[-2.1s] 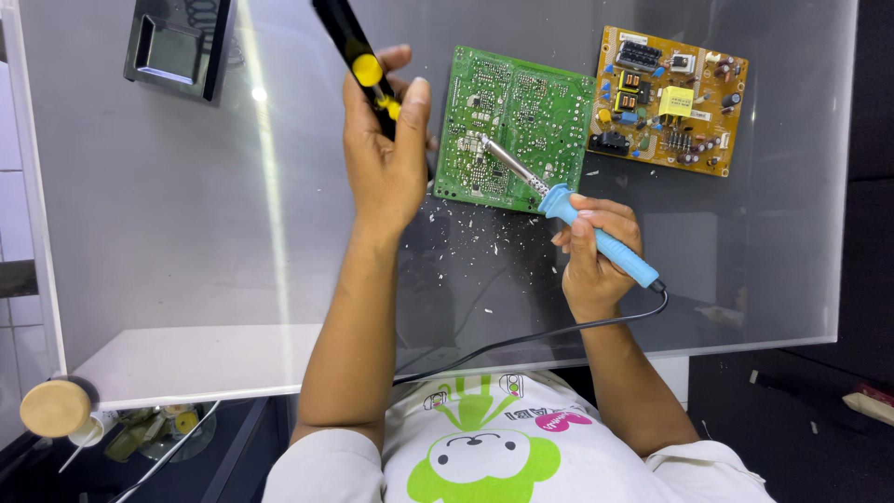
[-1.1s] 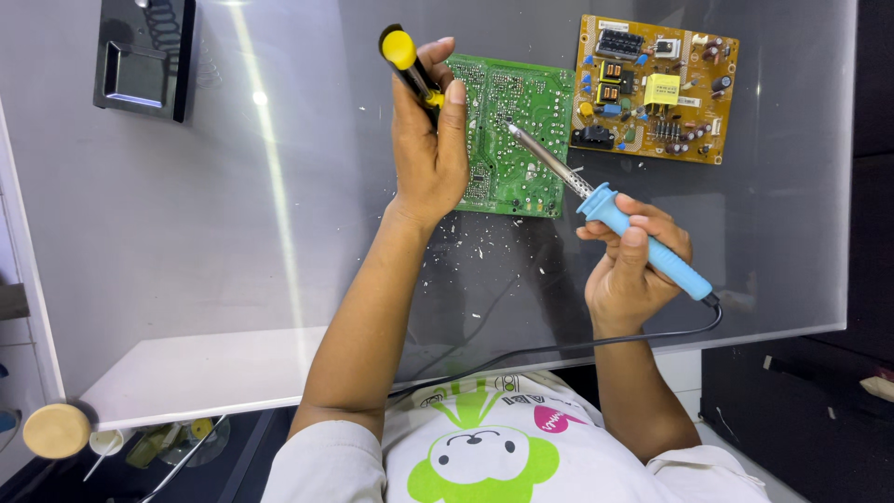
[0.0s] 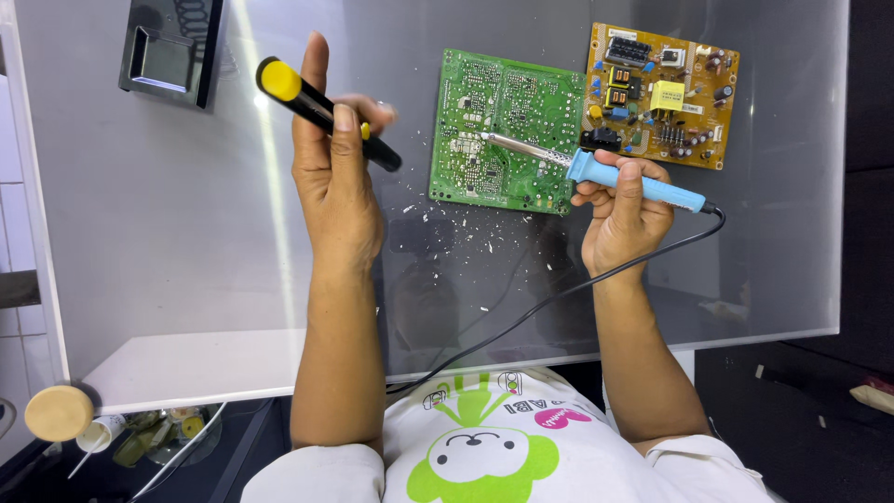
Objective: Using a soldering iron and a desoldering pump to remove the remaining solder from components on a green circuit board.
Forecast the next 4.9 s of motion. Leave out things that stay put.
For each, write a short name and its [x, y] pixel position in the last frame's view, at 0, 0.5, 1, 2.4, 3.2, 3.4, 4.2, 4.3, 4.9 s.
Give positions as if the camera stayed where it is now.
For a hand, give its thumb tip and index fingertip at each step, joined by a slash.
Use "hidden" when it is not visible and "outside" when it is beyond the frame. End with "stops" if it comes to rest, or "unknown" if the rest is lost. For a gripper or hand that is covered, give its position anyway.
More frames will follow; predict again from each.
blue-handled soldering iron: [598, 172] [596, 171] [600, 166] [599, 154] [596, 153] [597, 153] [601, 163] stops
black and yellow desoldering pump: [335, 119] [327, 172] [324, 157] [385, 160] [381, 128] [379, 128] [389, 139] stops
left hand: [343, 110]/[365, 95] [251, 162]/[359, 193] [278, 147]/[321, 122] [412, 139]/[404, 128] [415, 117]/[391, 91] [413, 116]/[390, 91] [418, 126]/[405, 102] stops
right hand: [632, 165]/[621, 165] [633, 164]/[623, 164] [640, 158]/[625, 159] [629, 145]/[623, 144] [621, 143]/[627, 141] [621, 143]/[626, 142] [639, 148]/[633, 155] stops

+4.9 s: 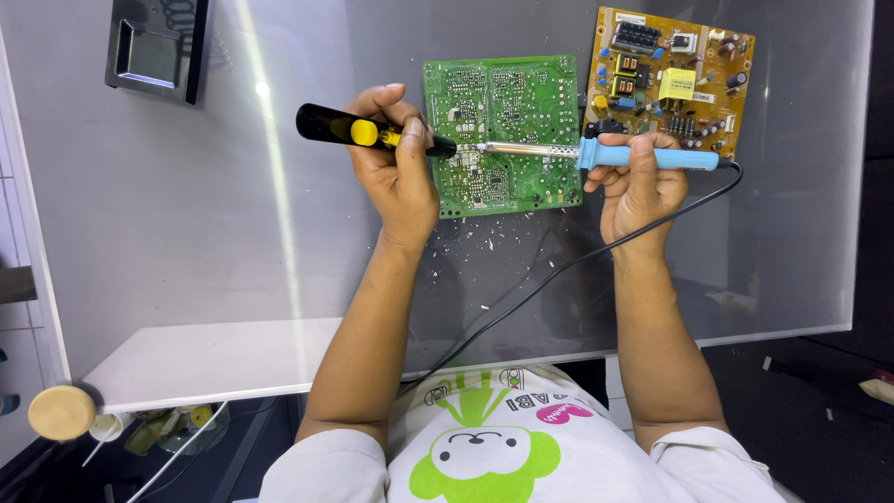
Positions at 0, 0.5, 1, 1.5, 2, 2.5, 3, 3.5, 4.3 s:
blue-handled soldering iron: [605, 155] [603, 149] [591, 148] [595, 155] [589, 176] [631, 177] [602, 195] [593, 198] [589, 190]
black and yellow desoldering pump: [380, 136] [392, 135] [387, 136] [381, 129] [389, 128] [400, 123] [349, 164] [327, 140] [351, 131]
left hand: [411, 122]/[396, 97] [421, 124]/[408, 98] [415, 122]/[401, 98] [413, 117]/[388, 85] [420, 119]/[397, 85] [432, 114]/[414, 77] [320, 145]/[370, 116] [287, 122]/[308, 99] [376, 119]/[327, 83]
right hand: [645, 140]/[637, 147] [632, 132]/[630, 137] [599, 140]/[616, 136] [604, 150]/[619, 145] [597, 176]/[612, 169] [659, 180]/[666, 176] [624, 198]/[632, 194] [617, 198]/[622, 195] [614, 189]/[615, 187]

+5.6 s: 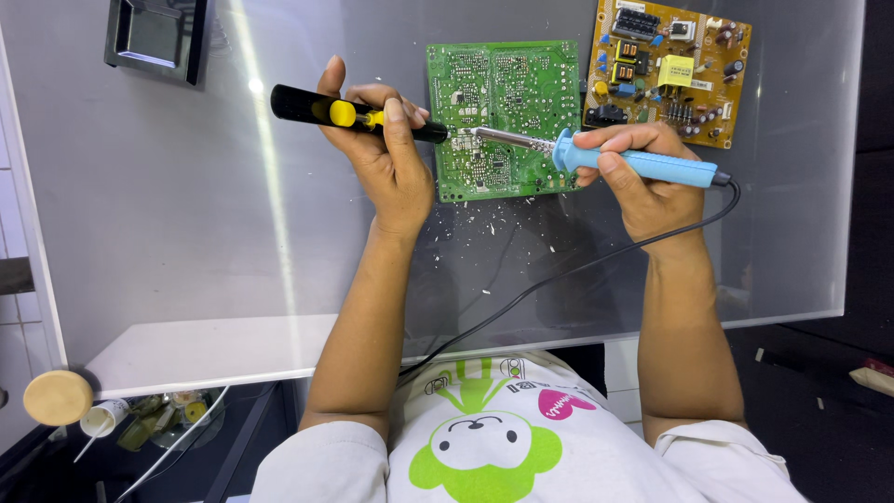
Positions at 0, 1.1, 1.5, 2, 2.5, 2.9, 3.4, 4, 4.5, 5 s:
blue-handled soldering iron: [590, 156] [572, 193] [574, 191] [604, 178] [598, 191] [585, 192] [581, 190] [571, 181] [541, 176] [539, 181]
black and yellow desoldering pump: [363, 117] [365, 108] [378, 96] [438, 95] [360, 145] [338, 139] [326, 134] [374, 140] [390, 158] [361, 153]
left hand: [389, 106]/[337, 70] [389, 95]/[336, 57] [407, 85]/[352, 45] [465, 97]/[436, 44] [275, 171]/[392, 167] [327, 122]/[337, 84] [284, 121]/[312, 86] [316, 113]/[338, 91] [328, 132]/[357, 105] [303, 136]/[321, 103]
right hand: [604, 155]/[609, 152] [580, 205]/[590, 199] [584, 203]/[592, 198] [625, 188]/[631, 182] [621, 200]/[625, 193] [607, 199]/[612, 192] [605, 198]/[610, 191] [561, 206]/[566, 198] [523, 205]/[527, 200] [519, 206]/[523, 205]

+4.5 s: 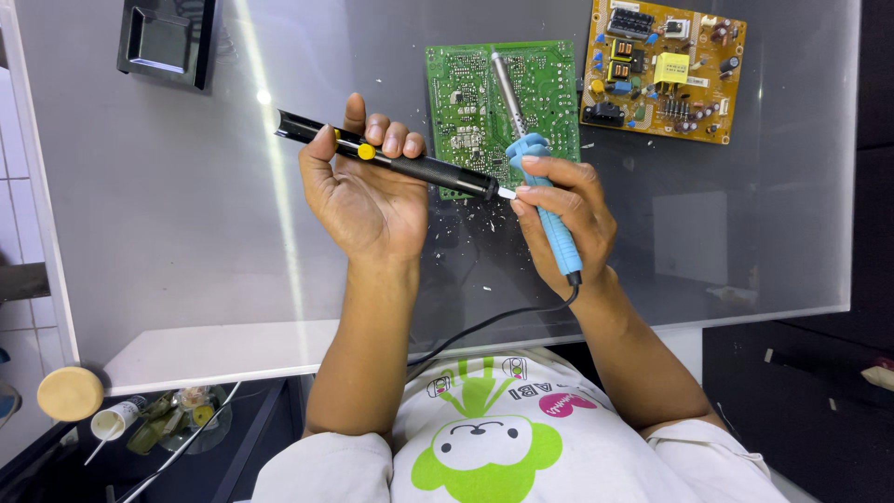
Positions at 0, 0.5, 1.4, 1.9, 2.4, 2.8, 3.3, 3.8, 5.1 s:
blue-handled soldering iron: [536, 170] [534, 176] [589, 172] [579, 179] [563, 184] [557, 192] [554, 193] [540, 210] [588, 190]
black and yellow desoldering pump: [390, 156] [362, 152] [374, 143] [383, 140] [385, 137] [387, 138] [388, 140] [379, 123] [338, 143]
left hand: [330, 132]/[358, 106] [306, 136]/[323, 105] [393, 127]/[371, 100] [401, 124]/[381, 95] [406, 120]/[386, 91] [408, 121]/[387, 91] [407, 123]/[387, 95] [410, 109]/[369, 75] [237, 136]/[362, 162]
right hand: [520, 200]/[523, 194] [516, 201]/[519, 200] [620, 169]/[613, 167] [599, 183]/[605, 178] [556, 188]/[571, 185] [550, 200]/[557, 197] [547, 199]/[561, 187] [530, 220]/[531, 216] [603, 199]/[605, 186]

